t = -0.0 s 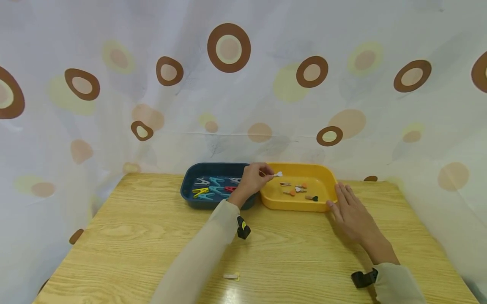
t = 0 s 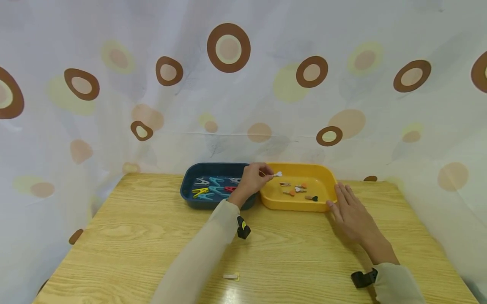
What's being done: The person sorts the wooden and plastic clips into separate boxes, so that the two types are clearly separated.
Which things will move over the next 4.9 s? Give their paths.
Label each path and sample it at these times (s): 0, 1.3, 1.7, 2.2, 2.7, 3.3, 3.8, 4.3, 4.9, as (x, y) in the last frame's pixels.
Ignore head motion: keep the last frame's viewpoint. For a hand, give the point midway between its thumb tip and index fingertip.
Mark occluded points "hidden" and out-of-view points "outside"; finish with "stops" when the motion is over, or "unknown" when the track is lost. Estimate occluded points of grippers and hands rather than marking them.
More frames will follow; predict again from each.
wooden clip with white heart: (277, 175) (279, 176) (276, 189) stops
left hand: (278, 175) (280, 176) (280, 175) (278, 177) (272, 184) (260, 200) (247, 217) (236, 240) (238, 265)

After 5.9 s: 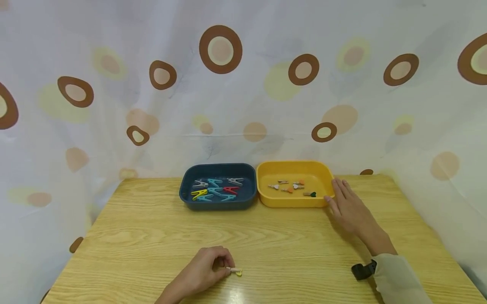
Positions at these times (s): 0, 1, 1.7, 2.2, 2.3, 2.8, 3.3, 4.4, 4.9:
wooden clip with yellow heart: (235, 270) (239, 261) (248, 223) (253, 214) (254, 209) (264, 200) (273, 187) (307, 179) (312, 176)
left hand: (239, 265) (241, 255) (250, 221) (254, 212) (255, 208) (264, 198) (274, 187) (306, 178) (311, 176)

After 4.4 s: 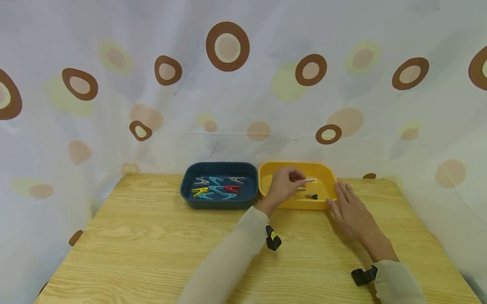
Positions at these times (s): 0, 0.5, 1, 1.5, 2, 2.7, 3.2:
wooden clip with yellow heart: (310, 181) (315, 178) (315, 181) (315, 182) (316, 188) (318, 197) (318, 197)
left hand: (308, 180) (314, 178) (314, 181) (315, 181) (317, 181) (311, 178) (296, 181)

